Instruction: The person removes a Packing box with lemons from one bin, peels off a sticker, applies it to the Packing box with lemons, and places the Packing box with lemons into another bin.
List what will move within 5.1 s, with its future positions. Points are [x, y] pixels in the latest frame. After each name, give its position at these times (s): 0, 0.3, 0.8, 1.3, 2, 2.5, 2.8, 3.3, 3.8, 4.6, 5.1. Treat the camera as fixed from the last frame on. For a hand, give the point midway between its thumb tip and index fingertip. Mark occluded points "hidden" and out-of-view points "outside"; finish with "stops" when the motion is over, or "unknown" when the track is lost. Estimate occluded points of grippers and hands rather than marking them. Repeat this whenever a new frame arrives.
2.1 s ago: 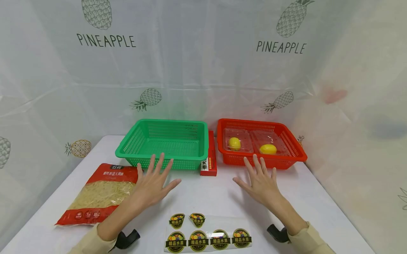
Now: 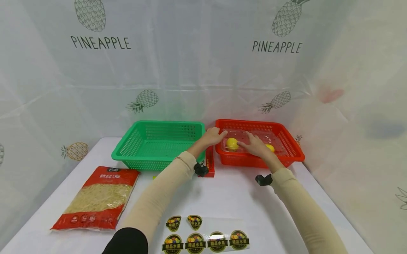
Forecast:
clear plastic box with lemon: [235, 140] [235, 140] [236, 140] [235, 139] [236, 140] [238, 136] [239, 135] [236, 133] [231, 133] [222, 146] [216, 157]
left hand: [225, 133] [225, 131] [235, 135] [237, 149] [240, 147] [241, 138] [238, 133] [230, 126] [220, 125] [203, 137] [195, 147]
right hand: [243, 137] [243, 137] [242, 138] [243, 141] [244, 142] [247, 137] [248, 133] [248, 129] [252, 119] [241, 131] [236, 142]

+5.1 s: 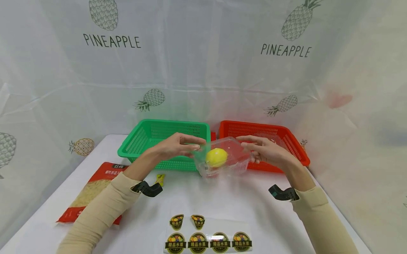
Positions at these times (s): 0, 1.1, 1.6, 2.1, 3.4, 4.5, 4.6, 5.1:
clear plastic box with lemon: [222, 157] [216, 183] [214, 184] [209, 187] stops
left hand: [201, 147] [195, 168] [189, 169] [189, 173] [189, 176] [186, 197] [188, 204] [192, 223]
right hand: [243, 143] [239, 174] [236, 178] [233, 183] [231, 184] [217, 210] [215, 215] [208, 225]

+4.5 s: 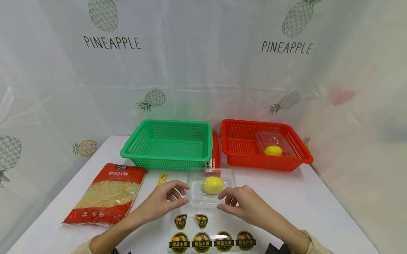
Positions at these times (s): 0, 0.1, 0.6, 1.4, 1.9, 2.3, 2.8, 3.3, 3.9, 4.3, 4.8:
round black and gold fruit sticker: [201, 220] [201, 220] [201, 220] [202, 226] [202, 226] [201, 227] [204, 227] [208, 219] [209, 214] [212, 199] [212, 182]
left hand: [189, 197] [190, 204] [195, 222] [200, 230] [198, 230] [197, 230] [199, 231] [202, 225] [203, 220] [205, 202] [208, 185]
right hand: [220, 209] [218, 214] [211, 224] [209, 232] [209, 233] [208, 233] [209, 231] [213, 224] [215, 218] [217, 200] [217, 183]

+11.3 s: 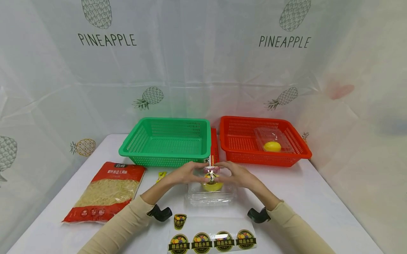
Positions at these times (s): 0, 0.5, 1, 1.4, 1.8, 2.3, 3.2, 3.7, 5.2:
left hand: [210, 174] [209, 172] [209, 174] [210, 175] [211, 172] [211, 175] [198, 171] [193, 171] [192, 168]
right hand: [216, 175] [215, 174] [215, 176] [215, 175] [215, 173] [214, 177] [229, 175] [233, 187] [240, 183]

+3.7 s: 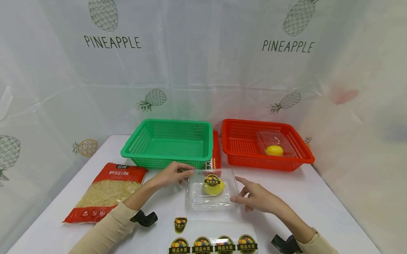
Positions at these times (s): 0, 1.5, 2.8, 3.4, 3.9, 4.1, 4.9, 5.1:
clear plastic box with lemon: [212, 188] [216, 182] [201, 149] [190, 136] [190, 136] [191, 137] stops
round black and gold fruit sticker: [212, 180] [215, 175] [200, 140] [189, 128] [189, 127] [189, 128] [189, 133] [189, 133]
left hand: [194, 174] [194, 170] [179, 141] [169, 132] [172, 132] [174, 134] [177, 137] [178, 137]
right hand: [235, 191] [242, 186] [228, 137] [208, 139] [201, 141] [201, 140] [201, 143] [201, 143]

